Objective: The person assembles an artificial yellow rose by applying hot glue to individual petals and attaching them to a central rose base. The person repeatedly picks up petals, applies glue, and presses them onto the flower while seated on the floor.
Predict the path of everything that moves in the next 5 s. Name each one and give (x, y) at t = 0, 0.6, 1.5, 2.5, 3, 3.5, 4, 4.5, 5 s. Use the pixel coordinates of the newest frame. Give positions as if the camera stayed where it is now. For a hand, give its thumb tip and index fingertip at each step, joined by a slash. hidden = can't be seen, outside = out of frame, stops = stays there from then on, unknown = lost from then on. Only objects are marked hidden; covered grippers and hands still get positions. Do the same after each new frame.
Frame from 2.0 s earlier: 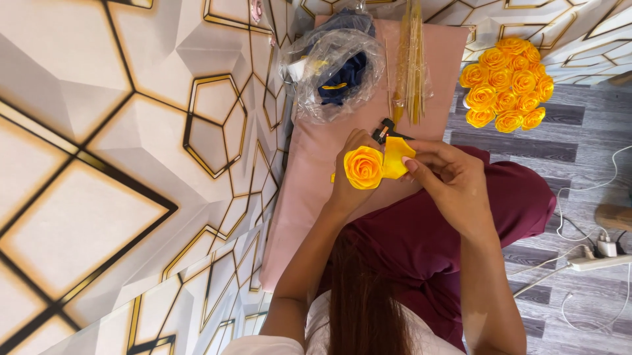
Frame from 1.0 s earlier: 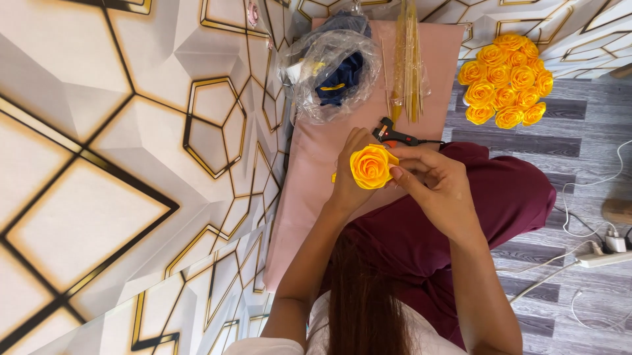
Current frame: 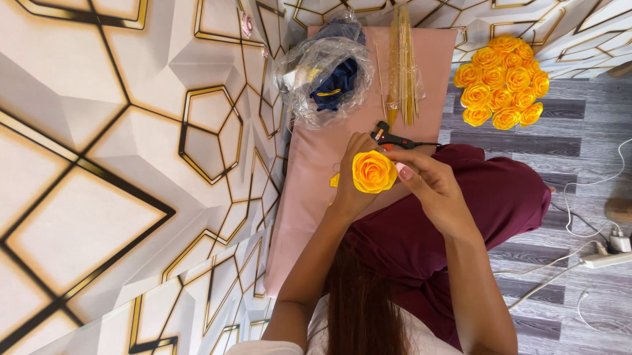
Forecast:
yellow ribbon rose on a stick: (373, 172) (375, 168) (364, 170) (375, 183) (357, 155) (378, 152) (383, 156) (378, 167) (354, 174)
left hand: (400, 173)/(386, 154) (399, 172)/(383, 153) (388, 172)/(371, 151) (398, 181)/(394, 159) (405, 171)/(382, 175) (399, 193)/(412, 188) (408, 190)/(407, 181) (403, 197)/(402, 171) (384, 204)/(376, 194)
right hand: (405, 166)/(387, 149) (402, 165)/(385, 147) (378, 192)/(382, 151) (381, 171)/(374, 164) (420, 164)/(414, 145) (375, 171)/(374, 148) (386, 172)/(394, 155) (375, 188)/(380, 180) (360, 201)/(359, 180)

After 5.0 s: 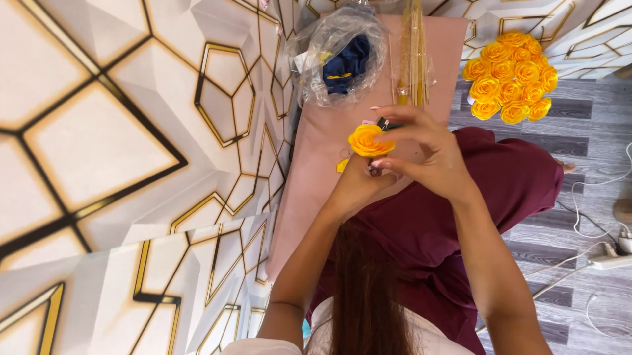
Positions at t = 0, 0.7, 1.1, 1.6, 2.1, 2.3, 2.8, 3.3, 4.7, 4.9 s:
yellow ribbon rose on a stick: (370, 141) (379, 161) (382, 165) (378, 160) (382, 160) (384, 159) (383, 158) (376, 164) (304, 161) (305, 158)
left hand: (398, 177)/(390, 167) (395, 199)/(387, 188) (404, 204)/(408, 185) (405, 194)/(408, 173) (405, 193)/(409, 176) (409, 191)/(410, 167) (405, 179)/(398, 154) (401, 172)/(391, 154) (322, 149)/(314, 148) (326, 142)/(315, 140)
right hand: (377, 163)/(378, 140) (376, 175)/(374, 134) (396, 183)/(404, 164) (383, 174)/(391, 163) (387, 171)/(396, 166) (386, 170)/(394, 168) (387, 162)/(390, 167) (410, 146)/(411, 135) (334, 170)/(329, 161) (343, 174)/(333, 164)

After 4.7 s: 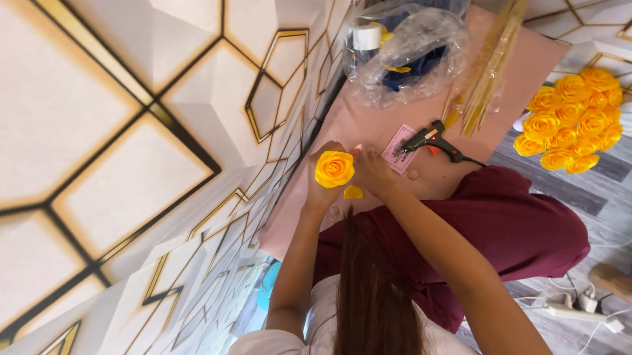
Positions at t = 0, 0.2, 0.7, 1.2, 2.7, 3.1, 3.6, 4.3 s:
yellow ribbon rose on a stick: (335, 169) (337, 167) (335, 157) (384, 164) (421, 157) (435, 159) (438, 162) (424, 161)
yellow ribbon petal: hidden hidden (368, 161) (454, 159) (465, 153) (465, 154) (471, 160) hidden
left hand: (358, 162)/(350, 158) (365, 158)/(354, 151) (376, 147)/(360, 151) (436, 161)/(436, 152) (452, 177)/(442, 149) (459, 177)/(448, 153) (464, 178)/(463, 142) (443, 183)/(449, 150)
right hand: (355, 165)/(353, 154) (363, 170)/(356, 156) (369, 162)/(369, 148) (452, 161)/(482, 123) (467, 160)/(463, 139) (475, 158)/(463, 142) (476, 163)/(461, 144) (482, 165)/(463, 140)

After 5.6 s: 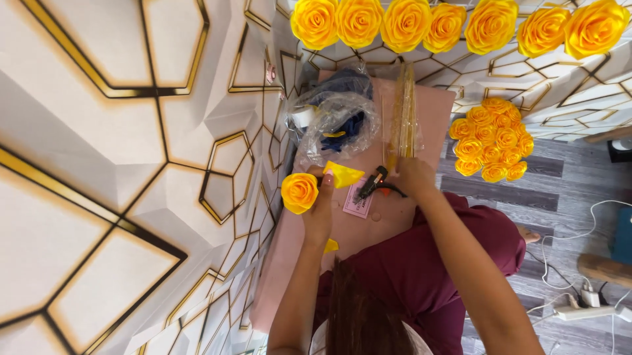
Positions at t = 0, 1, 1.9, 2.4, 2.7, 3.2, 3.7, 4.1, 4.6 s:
yellow ribbon rose on a stick: (299, 192) (323, 191) (337, 195) (335, 196) (335, 196) (323, 194) (313, 192) (309, 191) (304, 191)
yellow ribbon petal: (343, 175) (360, 181) (374, 188) (373, 189) (372, 189) (364, 187) (357, 184) (352, 182) (349, 181)
black hot glue gun: (377, 180) (429, 143) (416, 154) (417, 151) (419, 149) (418, 153) (420, 157) (422, 157) (415, 162)
left hand: (329, 176)/(330, 171) (352, 189)/(343, 179) (366, 190)/(354, 186) (366, 190)/(354, 184) (366, 190)/(355, 183) (354, 190)/(348, 182) (346, 186)/(342, 176) (341, 186)/(338, 176) (338, 184)/(333, 174)
right hand: (388, 178)/(398, 171) (421, 161)/(437, 151) (415, 169)/(439, 151) (419, 166)/(442, 148) (421, 165)/(444, 147) (420, 167)/(442, 151) (422, 170)/(443, 156) (424, 171)/(444, 157) (417, 174)/(435, 159)

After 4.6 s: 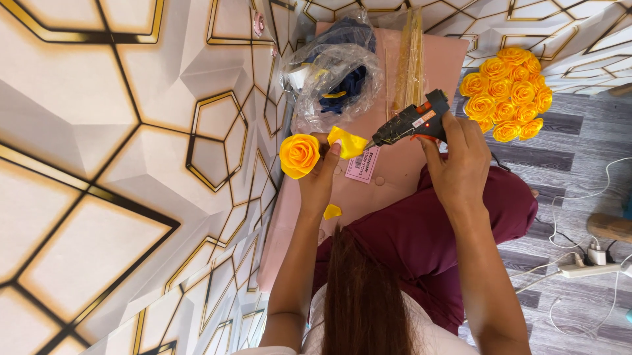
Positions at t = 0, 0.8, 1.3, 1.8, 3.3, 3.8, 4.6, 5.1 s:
yellow ribbon rose on a stick: (299, 156) (298, 164) (334, 172) (328, 164) (334, 168) (344, 166) (355, 168) (355, 168)
yellow ribbon petal: (348, 143) (350, 140) (388, 145) (401, 155) (396, 162) (375, 164) (374, 162) hidden
black hot glue gun: (419, 119) (372, 144) (377, 139) stops
left hand: (335, 146)/(330, 136) (344, 150)/(338, 145) (375, 153)/(370, 150) (374, 158)/(357, 160) (363, 170)/(362, 162) (365, 166)/(366, 157) (374, 165)/(377, 154) (377, 162)/(382, 150)
right hand: (421, 133)/(442, 115) (379, 148)/(385, 129) (389, 152)/(390, 146) (407, 156)/(407, 149) (407, 159)/(399, 152) (380, 164)/(373, 150) (372, 164)/(365, 152) (380, 164)/(369, 150)

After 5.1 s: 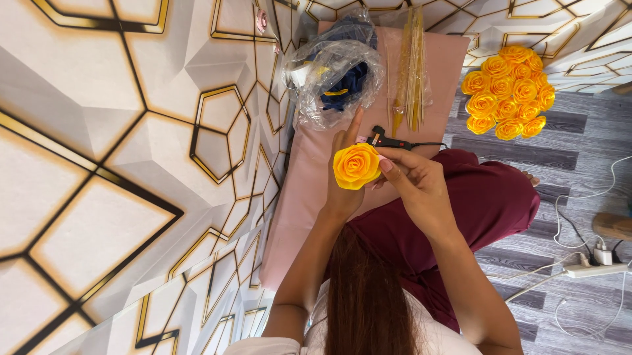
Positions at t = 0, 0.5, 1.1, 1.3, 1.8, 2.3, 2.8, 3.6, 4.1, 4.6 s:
yellow ribbon rose on a stick: (357, 166) (359, 165) (363, 167) (363, 167) (367, 165) (369, 151) (376, 154) (392, 163) stops
left hand: (379, 160)/(383, 149) (381, 158)/(388, 146) (383, 155)/(393, 142) (382, 157)/(391, 143) (383, 157)/(395, 141) (383, 159)/(398, 142) (380, 174)/(395, 170) (392, 172)/(404, 155) (388, 169)/(388, 147) (406, 179)/(385, 133)
right hand: (381, 161)/(370, 148) (395, 152)/(369, 144) (377, 156)/(368, 152) (381, 152)/(365, 150) (399, 153)/(374, 139) (379, 185)/(394, 152) (388, 173)/(391, 164) (385, 180)/(400, 182) (384, 168)/(400, 177) (378, 177)/(397, 178)

